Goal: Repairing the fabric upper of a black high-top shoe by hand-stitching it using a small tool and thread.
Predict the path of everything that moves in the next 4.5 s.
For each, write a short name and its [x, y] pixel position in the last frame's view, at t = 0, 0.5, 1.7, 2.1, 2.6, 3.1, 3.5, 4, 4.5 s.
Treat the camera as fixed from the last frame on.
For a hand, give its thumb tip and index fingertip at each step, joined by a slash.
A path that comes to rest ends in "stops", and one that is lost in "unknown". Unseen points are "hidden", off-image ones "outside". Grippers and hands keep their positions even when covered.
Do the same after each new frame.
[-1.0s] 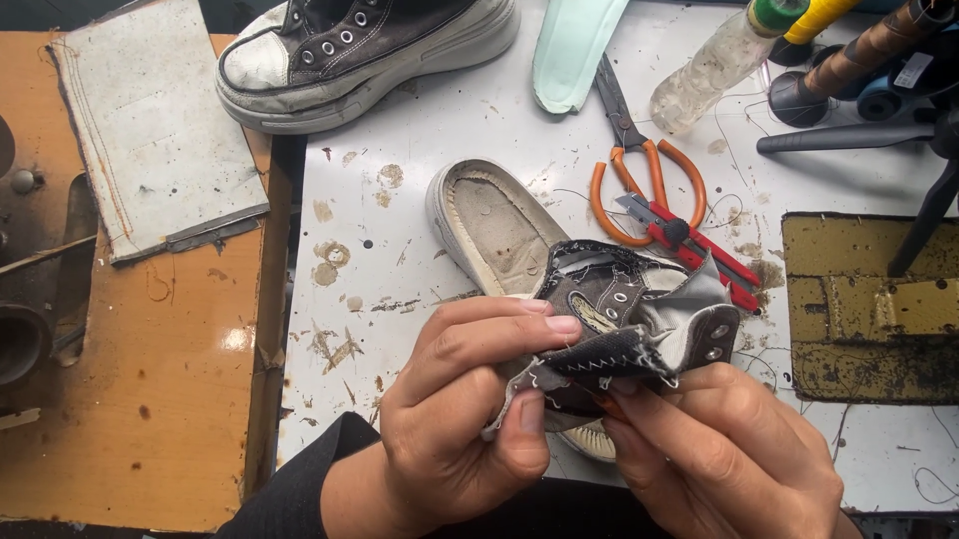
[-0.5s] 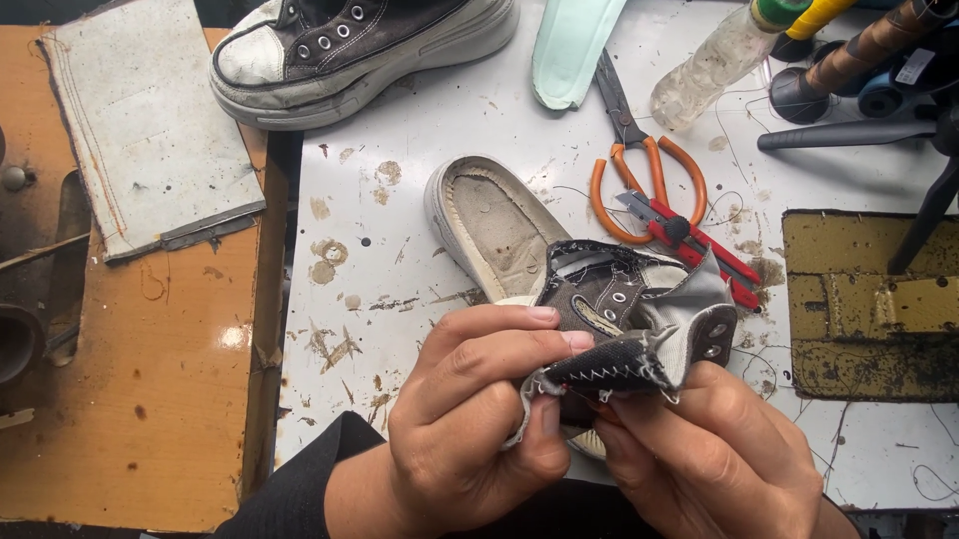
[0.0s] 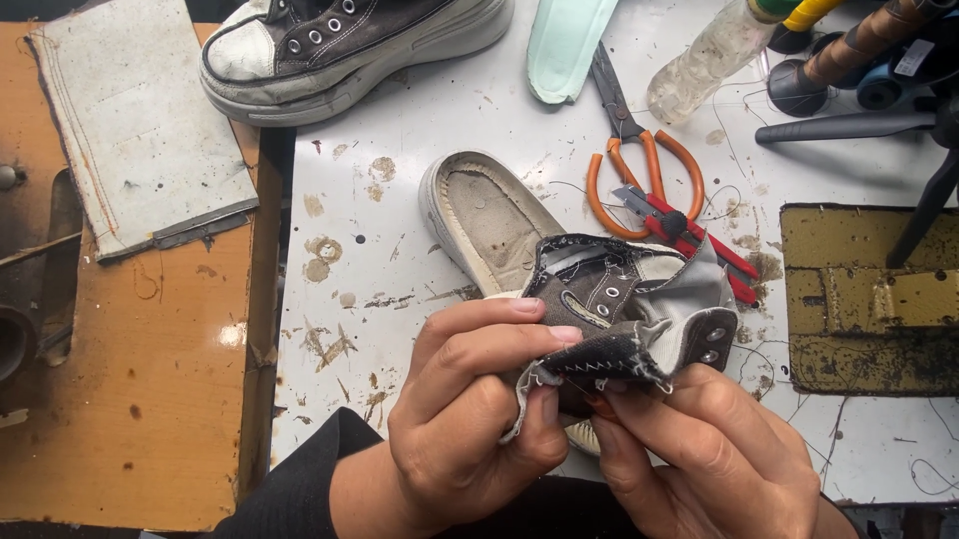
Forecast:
black canvas shoe upper: [622, 322] [652, 309] [719, 293] [718, 299] [727, 303] [659, 316] [645, 323] [638, 319] [699, 308]
orange-handled stitching tool: [599, 403] hidden outside outside outside [767, 254] [701, 260] [713, 260] [922, 336]
left hand: [543, 385]/[516, 419] [612, 404]/[573, 422] [515, 333]/[535, 362] [478, 355]/[492, 375] [509, 446]/[478, 436] [596, 376]/[627, 311] [561, 371]/[591, 243] [505, 388]/[560, 239] [600, 365]/[559, 352]
right hand: [606, 413]/[614, 390] [667, 438]/[657, 404] [842, 235]/[870, 267] [857, 250]/[865, 271] [866, 245]/[871, 265] [712, 254]/[711, 265] [650, 266]/[652, 275] [667, 259]/[670, 272] [857, 349]/[830, 300]

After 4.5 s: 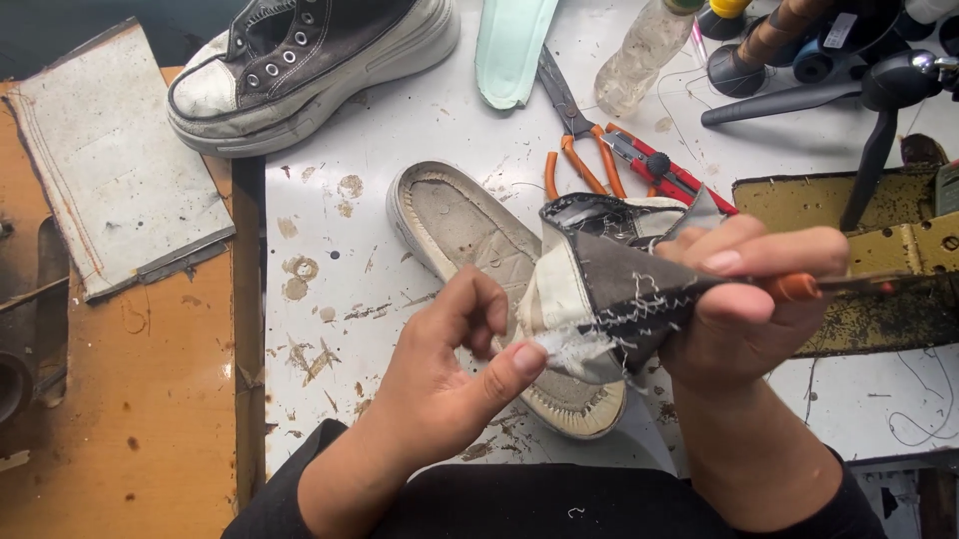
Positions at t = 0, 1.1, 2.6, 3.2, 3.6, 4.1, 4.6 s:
black canvas shoe upper: [614, 284] [426, 336] [486, 280] [490, 280] [493, 276] [503, 274] [503, 277]
orange-handled stitching tool: [797, 286] [683, 352] hidden [746, 289] [671, 319] [651, 358] [646, 370]
left hand: [533, 347]/[503, 341] [464, 456]/[402, 399] [535, 375]/[533, 295] [530, 377]/[532, 277] [501, 328]/[538, 319] [535, 367]/[547, 324] [504, 346]/[537, 348]
right hand: [738, 304]/[730, 264] [628, 317]/[639, 295] [738, 240]/[702, 239] [662, 290]/[652, 270] [616, 304]/[617, 299] [609, 339]/[601, 336] [596, 336]/[596, 326]

